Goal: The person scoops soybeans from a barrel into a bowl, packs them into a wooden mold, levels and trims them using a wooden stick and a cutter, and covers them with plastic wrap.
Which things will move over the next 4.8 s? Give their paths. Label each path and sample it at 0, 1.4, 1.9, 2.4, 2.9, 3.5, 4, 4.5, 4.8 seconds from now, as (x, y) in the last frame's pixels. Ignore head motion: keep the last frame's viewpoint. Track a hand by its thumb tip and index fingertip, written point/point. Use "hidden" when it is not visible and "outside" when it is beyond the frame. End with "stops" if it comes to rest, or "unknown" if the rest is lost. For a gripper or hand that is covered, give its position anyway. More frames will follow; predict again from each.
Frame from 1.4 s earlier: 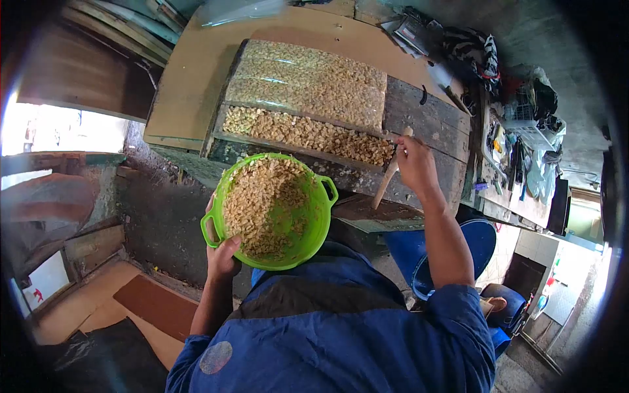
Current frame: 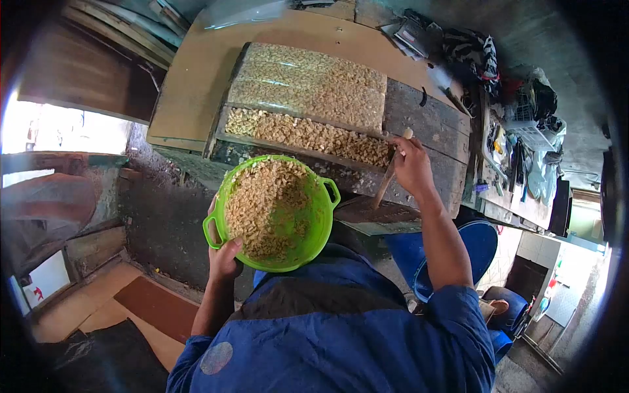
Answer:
green plastic colander bowl of soybeans: (272, 213) (279, 215) (283, 215) (291, 215) (281, 221) (235, 221) (187, 199) (128, 142) (139, 124)
left hand: (237, 240)/(220, 200) (244, 246)/(223, 203) (244, 248)/(219, 209) (249, 248)/(224, 205) (245, 251)/(220, 208) (210, 253)/(194, 207) (157, 241)/(149, 212) (120, 176)/(116, 157) (128, 154)/(127, 139)
right hand: (399, 156)/(391, 142) (293, 229)/(286, 217) (301, 215)/(297, 208) (390, 144)/(388, 136) (315, 196)/(310, 187) (267, 228)/(262, 225) (310, 127)/(310, 119) (255, 113)/(254, 107) (239, 107)/(240, 102)

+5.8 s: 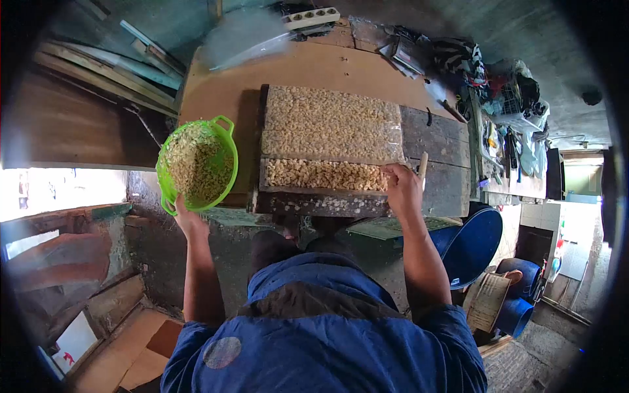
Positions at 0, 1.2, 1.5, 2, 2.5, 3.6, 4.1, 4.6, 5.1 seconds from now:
flat wooden stick: (423, 178) (398, 190) (363, 195) (300, 191) (291, 199) (296, 199) (323, 199) (352, 201) (287, 193)
left hand: (179, 193)/(177, 185) (285, 190)/(266, 164) (287, 202)/(269, 172) (283, 209)/(265, 178) (268, 224)/(265, 188) (274, 222)/(273, 186) stops
right hand: (388, 173)/(388, 166) (390, 221)/(393, 216) (359, 227)/(361, 216) (297, 220)/(301, 216) (288, 220)/(295, 216) (292, 223)/(299, 219) (313, 221)/(321, 219) (345, 218)/(348, 219) (285, 219)/(292, 211)

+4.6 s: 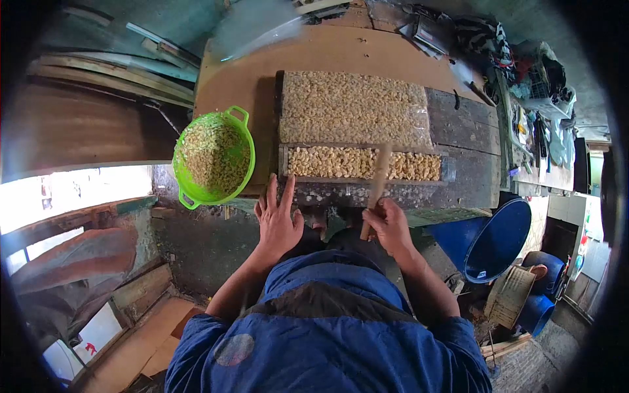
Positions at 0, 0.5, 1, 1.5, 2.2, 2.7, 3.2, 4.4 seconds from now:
flat wooden stick: (376, 191) (311, 183) (343, 190) (370, 193) (398, 192) (415, 192) (431, 194) (439, 200)
left hand: (296, 213)/(291, 177) (296, 214)/(290, 175) (295, 212)/(289, 174) (298, 214)/(291, 177) (301, 217)/(290, 181) (308, 219)/(296, 183) unknown
right hand: (369, 209)/(372, 210) (305, 211)/(313, 202) (339, 219)/(346, 213) (367, 216)/(372, 214) (391, 213)/(396, 211) (407, 215)/(407, 212) (423, 215)/(423, 213) (433, 217)/(432, 217)

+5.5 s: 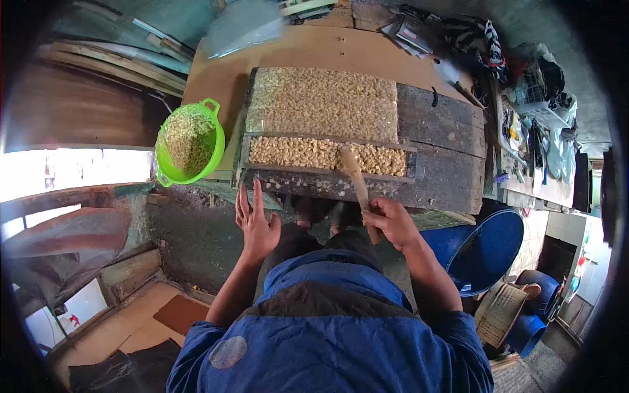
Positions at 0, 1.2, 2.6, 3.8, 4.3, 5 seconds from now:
flat wooden stick: (362, 194) (390, 211) (433, 183) stops
left hand: (272, 216)/(255, 181) (370, 213)/(376, 182) (280, 222)/(269, 195) (239, 215)/(235, 196) (255, 220)/(250, 200) (254, 222)/(249, 203)
right hand: (361, 215)/(363, 213) (392, 239)/(394, 235) (282, 146)/(280, 137) (354, 155)/(358, 150) (382, 153)/(381, 147) (383, 158)/(383, 150)

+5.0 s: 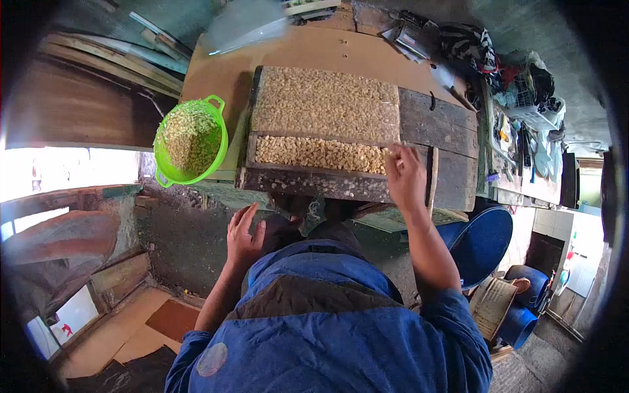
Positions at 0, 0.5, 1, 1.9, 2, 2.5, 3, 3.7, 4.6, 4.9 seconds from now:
left hand: (262, 223)/(256, 203) (265, 220)/(260, 200) (267, 217)/(261, 198) (261, 194)/(249, 166) (266, 188)/(254, 160) (277, 179)/(264, 152) (282, 201)/(275, 175) (273, 179)/(266, 150) stops
right hand: (390, 159)/(391, 151) (357, 205)/(352, 195) (393, 154)/(391, 147) (389, 163)/(389, 151) (385, 164)/(387, 156) (367, 157)/(367, 146) (257, 173)/(254, 149) (387, 167)/(409, 148) (374, 188)/(398, 161) (371, 195)/(397, 161)

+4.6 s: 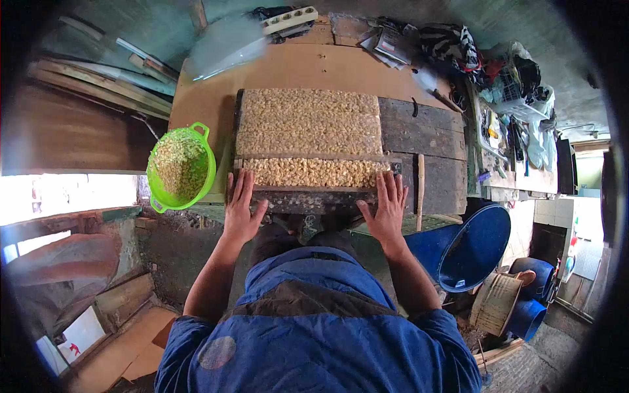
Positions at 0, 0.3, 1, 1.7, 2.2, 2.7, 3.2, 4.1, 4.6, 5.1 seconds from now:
left hand: (264, 201)/(250, 172) (262, 202)/(249, 171) (243, 176)/(245, 165) (248, 170)/(246, 157) (275, 192)/(271, 171) (297, 203)/(291, 171) (271, 208)/(258, 184) (259, 183)/(243, 154) (295, 178)/(292, 153) (321, 178)/(324, 155)
right hand: (359, 201)/(380, 173) (357, 208)/(380, 174) (389, 180)/(387, 169) (368, 187)/(376, 167) (336, 200)/(340, 175) (343, 178)/(339, 161) (244, 192)/(240, 169) (268, 177)/(261, 170) (381, 188)/(393, 171) (379, 183)/(383, 163)

